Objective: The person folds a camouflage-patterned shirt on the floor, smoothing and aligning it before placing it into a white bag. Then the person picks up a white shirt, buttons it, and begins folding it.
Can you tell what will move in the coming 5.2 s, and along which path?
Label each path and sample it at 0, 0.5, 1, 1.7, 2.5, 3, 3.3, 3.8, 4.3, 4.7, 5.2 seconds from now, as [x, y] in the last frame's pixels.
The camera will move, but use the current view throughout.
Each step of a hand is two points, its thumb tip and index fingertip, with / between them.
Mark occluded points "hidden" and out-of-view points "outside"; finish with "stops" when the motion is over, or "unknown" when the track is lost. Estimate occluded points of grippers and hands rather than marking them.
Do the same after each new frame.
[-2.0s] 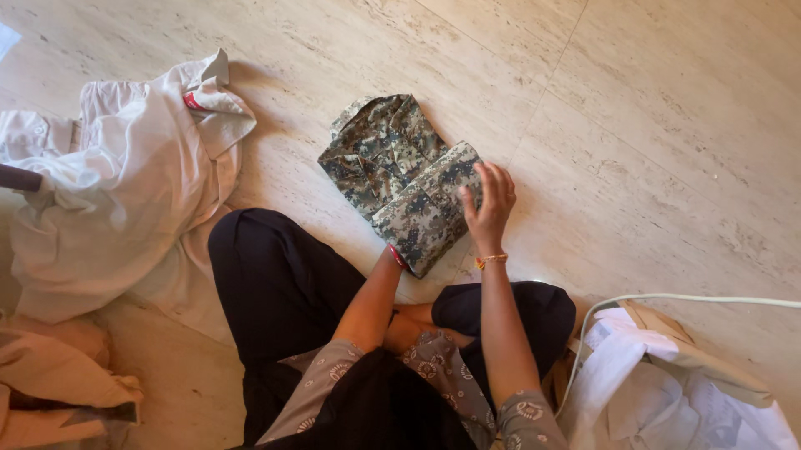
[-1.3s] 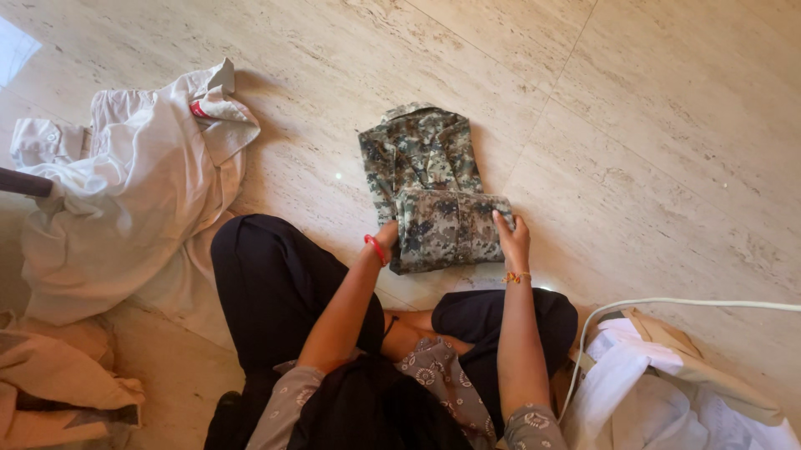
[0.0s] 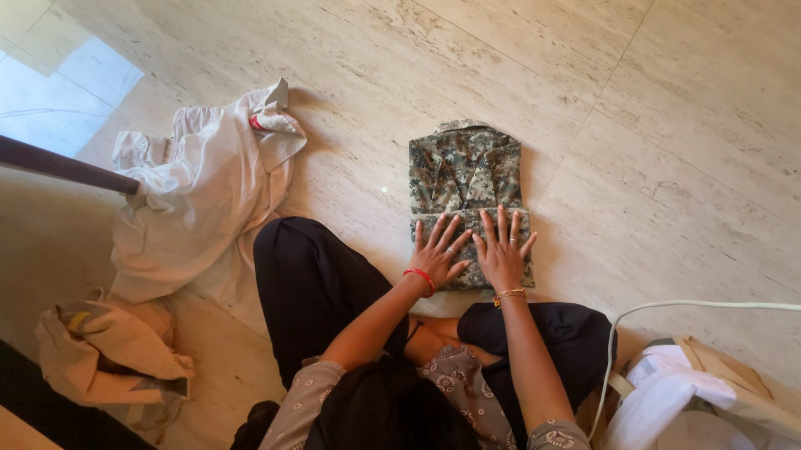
camouflage-patterned shirt: [468, 202] [466, 217] [472, 221] [476, 213] [487, 225] [488, 214] [488, 211] [489, 204] [487, 209] [491, 211] [488, 219]
left hand: [469, 262]/[470, 228] [447, 268]/[450, 227] [408, 262]/[437, 236] [421, 280]/[443, 245] [431, 228]/[431, 215] [446, 215]/[425, 191] [450, 202]/[427, 181] [478, 213]/[474, 176] [474, 216]/[485, 181] [479, 202]/[468, 164] [466, 196]/[450, 164]
right hand: [476, 235]/[484, 210] [487, 244]/[499, 215] [532, 261]/[524, 231] [555, 273]/[527, 237] [547, 253]/[546, 237] [530, 226]/[543, 212] [534, 219]/[548, 210] [520, 209]/[544, 193] [542, 194]/[544, 196] [545, 195]/[559, 184] [522, 210]/[525, 228]

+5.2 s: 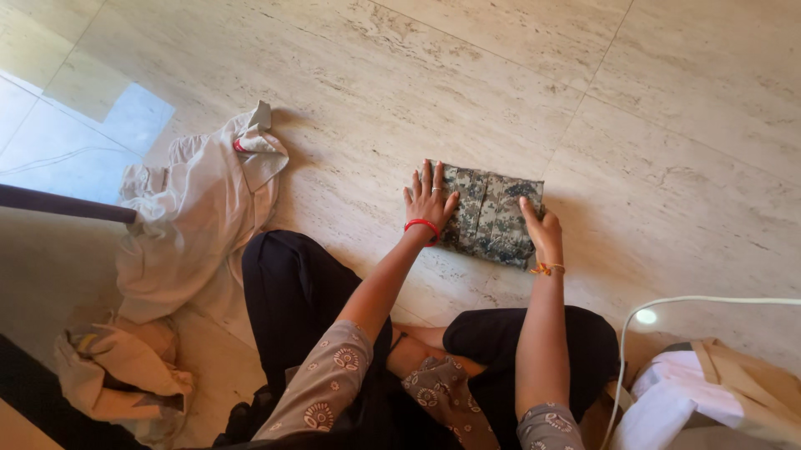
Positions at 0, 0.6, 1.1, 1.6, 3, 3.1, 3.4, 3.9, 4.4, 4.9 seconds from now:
camouflage-patterned shirt: [484, 215] [500, 221] [480, 219] [464, 245] [474, 241] [473, 245] [475, 247] [479, 245] [481, 247] [472, 247]
left hand: [457, 193]/[437, 161] [450, 211]/[432, 186] [430, 229]/[413, 211] [413, 225]/[399, 220] [453, 224]/[439, 200] [459, 236]/[450, 205] [464, 242]/[462, 207] [469, 235]/[460, 197] [476, 247]/[481, 214] [426, 224]/[400, 203]
right hand: [521, 201]/[528, 221] [506, 234]/[535, 212] [453, 246]/[453, 226] [518, 254]/[535, 253] [533, 229]/[540, 236] [533, 230]/[539, 237] [529, 228]/[543, 232] [528, 245]/[552, 249] [486, 247]/[509, 221] [517, 245]/[528, 256]

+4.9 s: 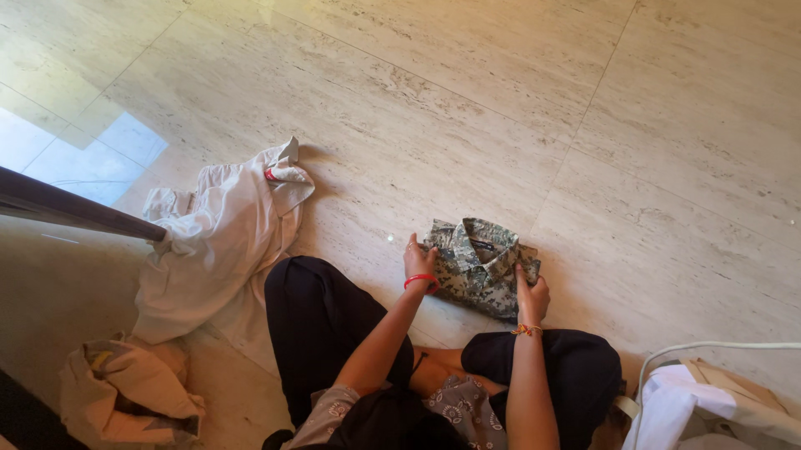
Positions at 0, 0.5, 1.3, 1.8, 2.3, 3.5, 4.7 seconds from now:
camouflage-patterned shirt: [477, 269] [480, 265] [540, 332] outside outside outside [696, 426]
left hand: [435, 248]/[412, 230] [441, 252]/[426, 241] [472, 300]/[474, 289] outside/[657, 437] [647, 436]/[642, 406] [651, 413]/[637, 387] outside
right hand: [518, 266]/[527, 278] [518, 258]/[534, 274] [599, 328]/[597, 321] outside outside outside outside

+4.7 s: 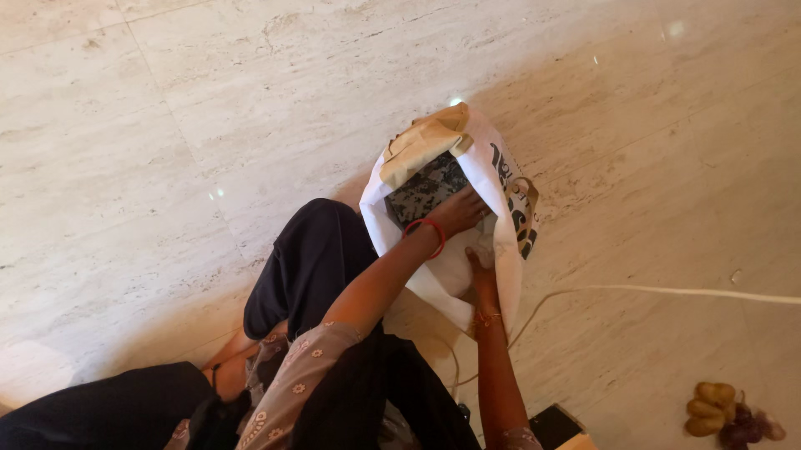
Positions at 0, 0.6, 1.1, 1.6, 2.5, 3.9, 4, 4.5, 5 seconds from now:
camouflage-patterned shirt: [428, 191] [452, 182] [452, 182] [456, 167] [453, 164] [474, 161] stops
white shirt with red collar label: hidden hidden hidden hidden hidden outside outside [104, 247] [161, 216]
left hand: [467, 214]/[488, 199] [490, 290]/[508, 264] [496, 239]/[504, 221] [481, 197]/[499, 177] [415, 231]/[416, 229] outside outside outside outside
right hand: [471, 252]/[501, 246] [519, 235]/[532, 227] [507, 194]/[519, 180] [491, 204]/[511, 191] [417, 168]/[426, 135] [86, 328]/[76, 319] [62, 342]/[35, 324] [170, 192]/[156, 144] [295, 73]/[258, 11]

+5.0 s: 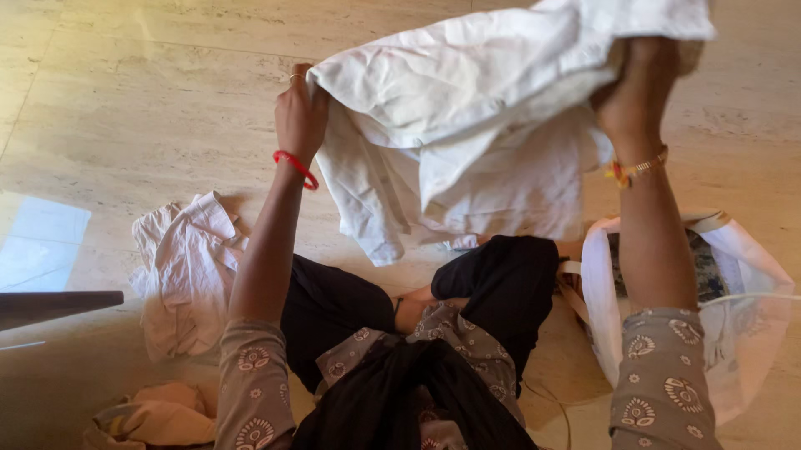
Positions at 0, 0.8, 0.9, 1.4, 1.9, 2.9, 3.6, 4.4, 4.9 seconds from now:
white shirt with red collar label: [469, 119] [401, 133] [400, 133] [413, 123] [405, 119] [395, 125] [380, 127] stops
left hand: [326, 94]/[316, 72] [264, 305]/[268, 267] [302, 304]/[306, 275] [356, 179]/[351, 172] [334, 140]/[326, 151] [375, 212]/[375, 212] [385, 212]/[382, 212] stops
right hand: [603, 61]/[623, 6] [436, 198]/[440, 187] [444, 191]/[448, 181] [455, 220]/[447, 199] [453, 181]/[460, 176] [400, 198]/[412, 200] [388, 206]/[392, 203] [384, 207]/[389, 203] [389, 213]/[391, 211]

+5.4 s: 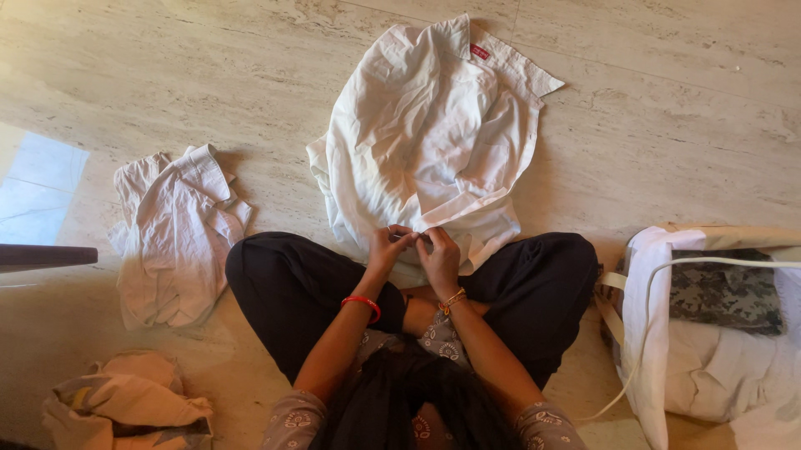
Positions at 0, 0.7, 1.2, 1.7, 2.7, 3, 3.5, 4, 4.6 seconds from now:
left hand: [414, 234]/[413, 235] [410, 238]/[411, 236] [415, 237]/[413, 235] [413, 236]/[415, 233] [404, 200]/[397, 195] [407, 208]/[401, 206] [412, 216]/[409, 215] [416, 227]/[415, 226] [419, 227]/[423, 221]
right hand: [417, 236]/[424, 233] [417, 241]/[420, 235] [420, 241]/[422, 236] [421, 239]/[421, 233] [443, 225]/[449, 229] [447, 219]/[450, 225] [443, 226]/[448, 222] [423, 232]/[425, 224] [427, 228]/[433, 225]

